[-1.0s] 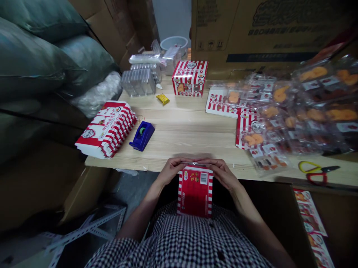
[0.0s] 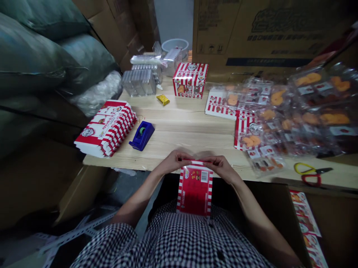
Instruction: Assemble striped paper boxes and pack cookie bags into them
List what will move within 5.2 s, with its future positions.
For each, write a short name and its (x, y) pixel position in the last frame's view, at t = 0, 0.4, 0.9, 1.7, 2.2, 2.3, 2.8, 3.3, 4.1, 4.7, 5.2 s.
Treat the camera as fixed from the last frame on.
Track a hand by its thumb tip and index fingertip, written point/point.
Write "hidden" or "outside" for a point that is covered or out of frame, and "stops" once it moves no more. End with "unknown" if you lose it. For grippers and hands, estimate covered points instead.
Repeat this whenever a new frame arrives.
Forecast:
red-and-white striped paper box: (195, 189) (195, 191) (196, 191) (196, 192) (197, 192) (197, 192) (197, 191) (196, 194) (199, 173) (193, 154) (191, 157)
left hand: (194, 164)/(196, 161) (194, 163)/(196, 162) (194, 164)/(196, 164) (194, 165)/(197, 166) (191, 167)/(199, 168) (192, 167)/(199, 167) (190, 170)/(199, 166) (191, 174)/(195, 166) (158, 148)/(152, 140) (136, 137)/(135, 141) (132, 150)/(133, 153)
right hand: (203, 164)/(200, 161) (202, 164)/(200, 162) (208, 168)/(202, 163) (209, 169)/(202, 165) (212, 169)/(203, 165) (212, 171)/(204, 167) (212, 171)/(205, 165) (212, 175)/(208, 171) (214, 166)/(210, 159) (208, 157)/(203, 150) (204, 161)/(199, 156)

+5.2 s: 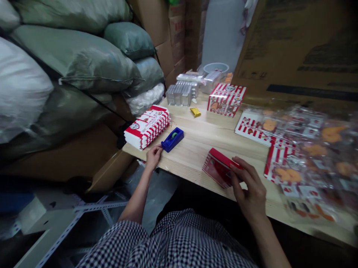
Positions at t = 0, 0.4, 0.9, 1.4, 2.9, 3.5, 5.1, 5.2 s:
red-and-white striped paper box: (220, 168) (220, 168) (220, 164) (223, 167) outside hidden hidden hidden
red-and-white striped paper box: (145, 122) (145, 122) (145, 122) (145, 122) hidden (147, 122) (228, 179) (231, 180)
left hand: (164, 149)/(163, 151) (211, 165)/(213, 164) (227, 164)/(212, 147) (216, 164)/(216, 155) (265, 205)/(266, 190) (169, 137)/(164, 127) (229, 182)/(226, 162) (232, 186)/(229, 164)
right hand: (234, 176)/(229, 169) (232, 174)/(226, 170) (232, 173)/(229, 161) (235, 175)/(229, 165) outside unknown

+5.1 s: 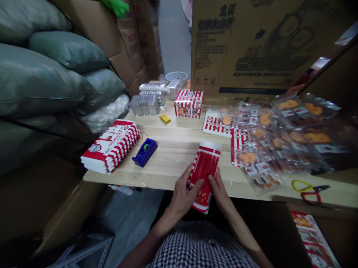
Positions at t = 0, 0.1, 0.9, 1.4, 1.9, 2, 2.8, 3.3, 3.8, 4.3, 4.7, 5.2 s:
red-and-white striped paper box: (204, 177) (205, 176) (198, 179) (200, 181) (199, 184) (200, 184) (193, 201) (194, 205) (197, 206) (196, 203) stops
left hand: (201, 181)/(196, 163) (204, 184)/(199, 164) (193, 177)/(193, 167) (191, 176)/(191, 168) (184, 171)/(181, 159) (184, 171)/(182, 160) (183, 174)/(182, 176) (183, 177)/(184, 174) (186, 179)/(189, 177) (183, 178)/(185, 175) (184, 178)/(187, 175) (184, 176)/(187, 170)
right hand: (206, 176)/(209, 162) (205, 178)/(208, 164) (203, 182)/(207, 172) (205, 180)/(208, 169) (211, 181)/(216, 163) (211, 179)/(216, 162) (204, 177)/(202, 175) (204, 178)/(202, 170) (209, 179)/(204, 175) (210, 175)/(210, 176) (213, 177)/(213, 180) (207, 180)/(205, 167)

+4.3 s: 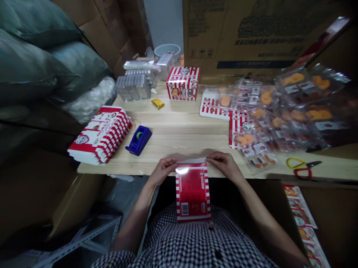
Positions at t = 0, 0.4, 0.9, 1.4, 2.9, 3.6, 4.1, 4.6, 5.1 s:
red-and-white striped paper box: (193, 191) (194, 191) (194, 190) (193, 192) (192, 193) (190, 195) (190, 195) (191, 198) (192, 190)
left hand: (179, 165)/(182, 161) (181, 165)/(183, 161) (181, 163)/(183, 157) (184, 167)/(187, 162) (186, 163)/(189, 163) (190, 166)/(192, 165) (188, 168)/(192, 167) (183, 174)/(186, 169) (187, 183)/(193, 173)
right hand: (207, 161)/(207, 162) (210, 161)/(210, 164) (204, 165)/(201, 153) (203, 166)/(200, 162) (200, 163)/(198, 163) (198, 166)/(194, 164) (199, 172)/(194, 165) (204, 176)/(199, 169) (210, 189)/(202, 183)

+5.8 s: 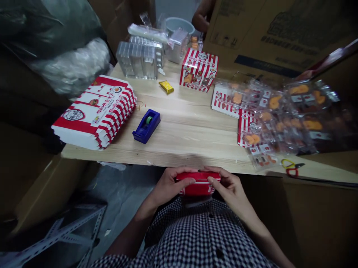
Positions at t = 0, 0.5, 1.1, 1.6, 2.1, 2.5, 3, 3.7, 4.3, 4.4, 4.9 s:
red-and-white striped paper box: (197, 184) (192, 194) (216, 210) (217, 194) (207, 191) (207, 183) (209, 183) (202, 186) (219, 171) (224, 174) (219, 173)
left hand: (194, 181)/(197, 172) (189, 189)/(192, 181) (213, 189)/(211, 175) (216, 195)/(211, 176) (193, 172)/(191, 161) (151, 138)/(140, 127) (147, 134)/(144, 137) (140, 141)/(138, 144) (215, 173)/(213, 167) (225, 173)/(217, 158) (218, 167)/(195, 146)
right hand: (209, 181)/(205, 169) (203, 188)/(201, 178) (231, 197)/(225, 187) (243, 179)/(237, 166) (227, 169)/(221, 160) (226, 164)/(221, 156) (230, 168)/(223, 158) (221, 169)/(215, 159) (230, 176)/(231, 172) stops

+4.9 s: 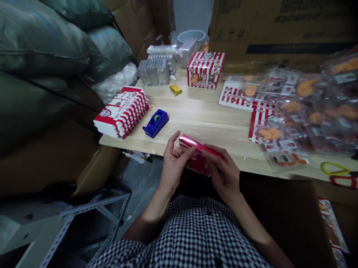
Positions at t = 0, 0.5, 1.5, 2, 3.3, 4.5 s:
red-and-white striped paper box: (198, 155) (196, 165) (196, 141) (202, 141) (198, 145) (199, 154)
clear plastic cookie bag: (280, 147) (280, 147) (280, 147) hidden (154, 163) (166, 159)
left hand: (195, 148)/(181, 132) (194, 149)/(187, 134) (197, 130)/(198, 126) (200, 132)/(200, 121) (145, 152)/(145, 145) (162, 149)/(159, 144)
right hand: (211, 161)/(202, 152) (212, 157)/(204, 150) (245, 144)/(246, 139) unknown

